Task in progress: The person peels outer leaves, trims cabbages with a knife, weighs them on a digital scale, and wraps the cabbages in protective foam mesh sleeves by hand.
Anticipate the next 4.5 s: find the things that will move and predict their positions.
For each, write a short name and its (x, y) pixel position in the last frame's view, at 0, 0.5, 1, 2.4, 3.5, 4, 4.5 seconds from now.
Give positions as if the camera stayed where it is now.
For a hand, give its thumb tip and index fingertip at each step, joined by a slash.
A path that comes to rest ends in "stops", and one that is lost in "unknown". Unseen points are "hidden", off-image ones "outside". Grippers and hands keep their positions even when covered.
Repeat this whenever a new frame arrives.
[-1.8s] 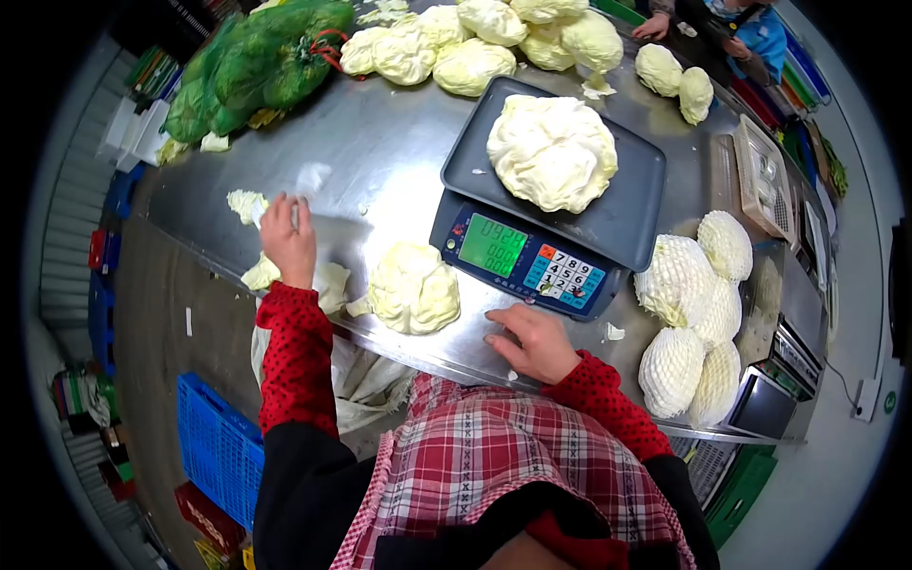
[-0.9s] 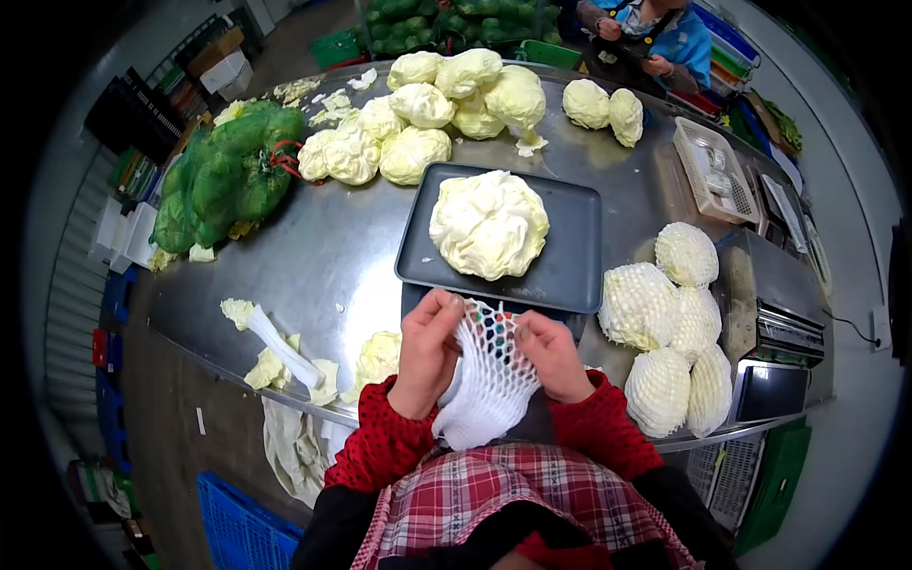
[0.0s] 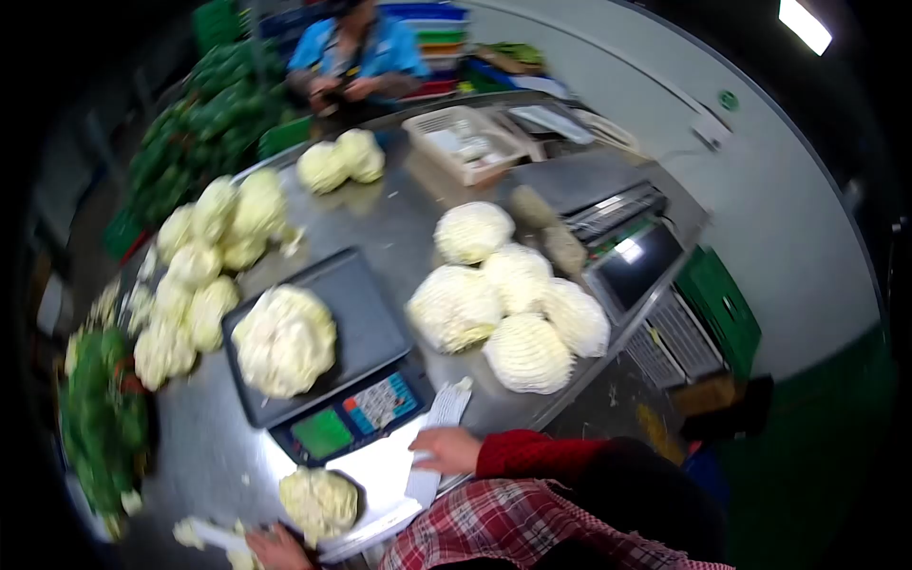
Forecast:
curved knife: hidden hidden hidden (705, 100) (661, 310) (501, 447) (509, 325)
left hand: (278, 530)/(258, 535) (287, 541)/(268, 548) (466, 397)/(438, 389) (676, 333)/(671, 345) (669, 468)/(666, 473) (582, 553)/(576, 555) (420, 524)/(413, 523)
right hand: (418, 470)/(415, 452) (464, 470)/(475, 462) (521, 482)/(526, 474) (714, 109)/(715, 103) (674, 318)/(667, 310) (535, 446)/(521, 435) (525, 339)/(523, 332)

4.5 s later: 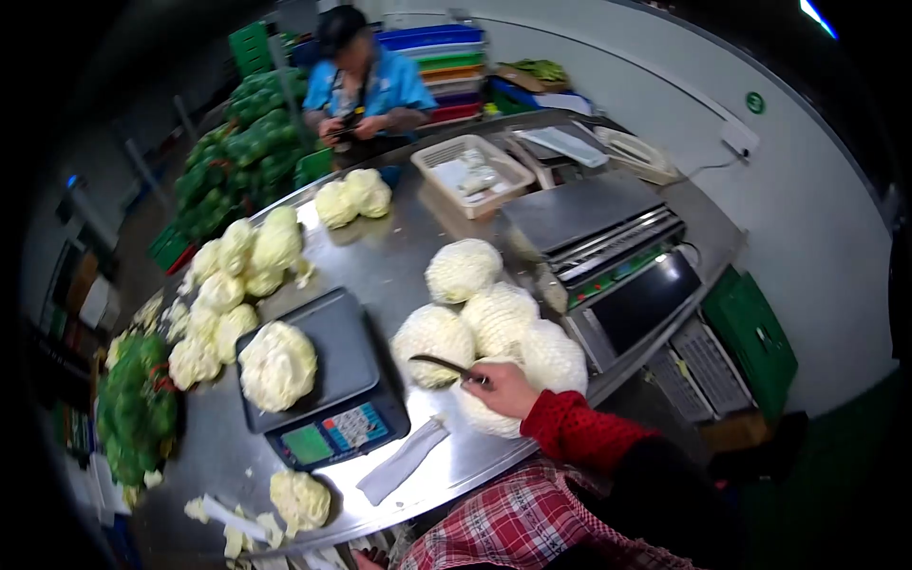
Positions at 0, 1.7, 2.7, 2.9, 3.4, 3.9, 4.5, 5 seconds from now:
curved knife: (456, 369) hidden (613, 202) (652, 265) (715, 348) (747, 364) (747, 391) (745, 413)
large white label sheets: (561, 145) hidden (536, 306) (519, 304) (580, 324) (655, 367) (668, 432) (668, 440)

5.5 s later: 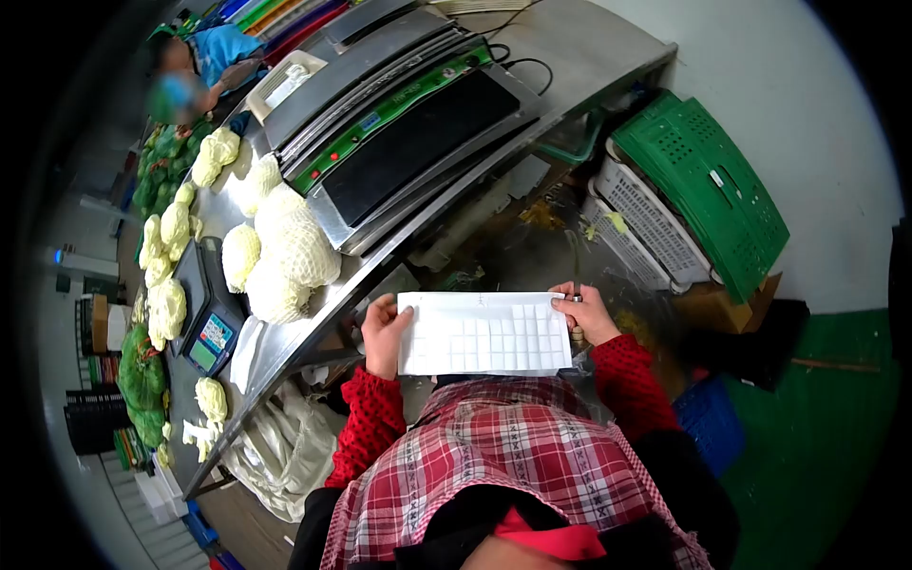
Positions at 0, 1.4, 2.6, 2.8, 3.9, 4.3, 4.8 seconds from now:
curved knife: (577, 296) (603, 345) (550, 361) (551, 360) (554, 357) (550, 342) (555, 177)
large white label sheets: (483, 333) (549, 166) (544, 161) (541, 158) (536, 156) (552, 153) (535, 152)
left hand: (406, 310)/(396, 299) (493, 335)/(487, 332) (522, 152)/(515, 151) (522, 157)/(514, 150) (522, 186)/(514, 179) (523, 162)/(517, 159) (502, 151)/(498, 145)
right hand: (555, 298)/(556, 294) (588, 340)/(586, 344) (537, 358)/(535, 365) (537, 358)/(535, 365) (541, 355)/(539, 362) (539, 347)/(537, 351) (550, 188)/(555, 187)

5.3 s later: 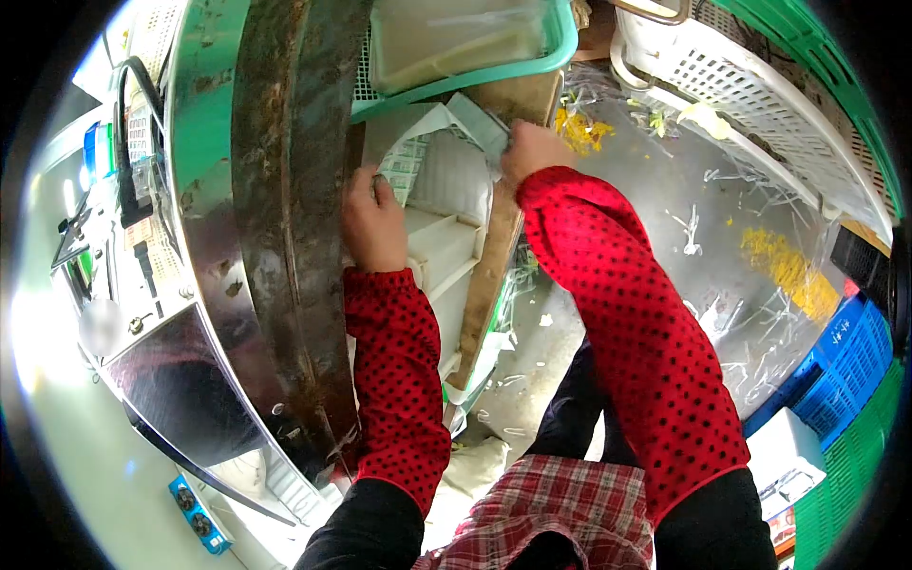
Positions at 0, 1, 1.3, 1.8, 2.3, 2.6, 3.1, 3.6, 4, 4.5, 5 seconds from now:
curved knife: (502, 128) (618, 248) (569, 226) (520, 154) (469, 171) (470, 176) (514, 171) (606, 494) (464, 536) (345, 537) hidden
large white label sheets: (418, 142) (440, 154) (435, 155) (434, 138) (429, 141) (423, 144) hidden hidden hidden hidden hidden
small white paper slip: (480, 128) (563, 222) (510, 249) (463, 171) (459, 173) (470, 165) hidden hidden hidden hidden hidden
left hand: (380, 180)/(375, 167) (386, 175)/(378, 168) (386, 175)/(376, 166) (404, 175)/(393, 168) (398, 170)/(387, 160) (427, 180)/(415, 164) (466, 217)/(457, 195) (514, 536)/(515, 519) outside outside outside
right hand: (515, 152)/(521, 142) (582, 268)/(582, 258) (555, 256)/(550, 253) (494, 195)/(503, 181) (475, 201)/(495, 192) (479, 210)/(497, 196) (520, 220)/(528, 197) (596, 508)/(604, 487) (484, 552)/(491, 544) (358, 549)/(358, 543) (339, 531)/(340, 526)

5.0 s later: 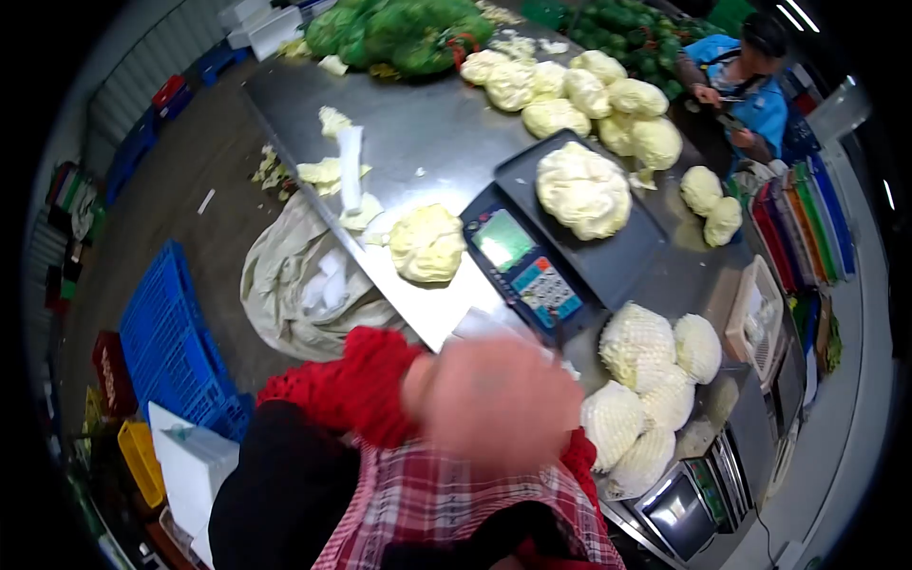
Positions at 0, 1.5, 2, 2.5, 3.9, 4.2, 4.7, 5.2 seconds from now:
large pale cabbage: (583, 190) (417, 253) (393, 239) (401, 230) (408, 232) (413, 236) (391, 239) (396, 236)
curved knife: hidden (481, 258) (440, 244) (420, 251) (434, 252) (469, 263) (427, 237) (442, 239)
left hand: (542, 420)/(553, 386) (414, 211)/(412, 210) (395, 215)/(388, 193) (400, 225)/(400, 184) (412, 224)/(409, 188) (414, 237)/(416, 193) (388, 210)/(380, 194) (396, 210)/(391, 191)
right hand: (538, 378)/(540, 377) (452, 265)/(451, 273) (429, 257)/(434, 259) (422, 283)/(437, 253) (431, 286)/(440, 281) (442, 280)/(450, 280) (428, 254)/(436, 250) (442, 258)/(448, 252)

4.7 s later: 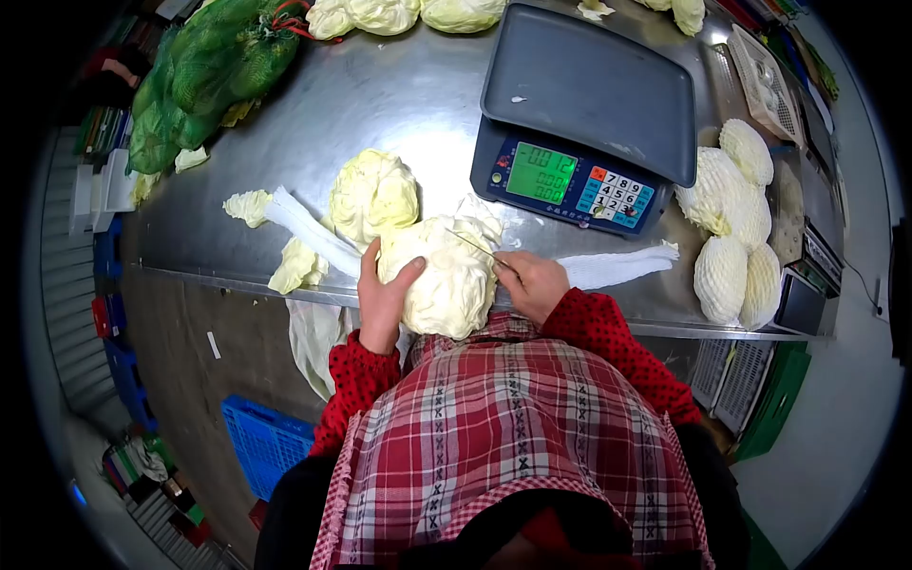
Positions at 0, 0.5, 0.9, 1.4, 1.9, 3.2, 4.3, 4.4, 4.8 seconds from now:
large pale cabbage: (440, 276) (444, 270) (441, 268) (434, 254) (440, 261) (452, 296) (405, 287) (399, 287) (384, 285)
curved knife: (479, 249) (486, 231) (497, 209) (495, 205) (495, 192) (509, 248) (448, 237) (435, 228) (449, 228)
large pale cabbage leaf: hidden hidden hidden hidden (442, 209) (406, 139) stops
left hand: (418, 262)/(382, 243) (426, 254)/(390, 230) (420, 258)/(386, 230) (417, 278)/(384, 218) (413, 240)/(410, 225) (432, 298)/(436, 265) (399, 306)/(351, 264) (395, 307)/(340, 263) (372, 299)/(318, 257)
right hand: (499, 268)/(496, 253) (506, 252)/(501, 237) (503, 225)/(502, 223) (476, 227)/(480, 205) (485, 228)/(477, 205) (482, 309)/(486, 257) (446, 290)/(447, 228) (447, 278)/(447, 231) (443, 263)/(441, 222)

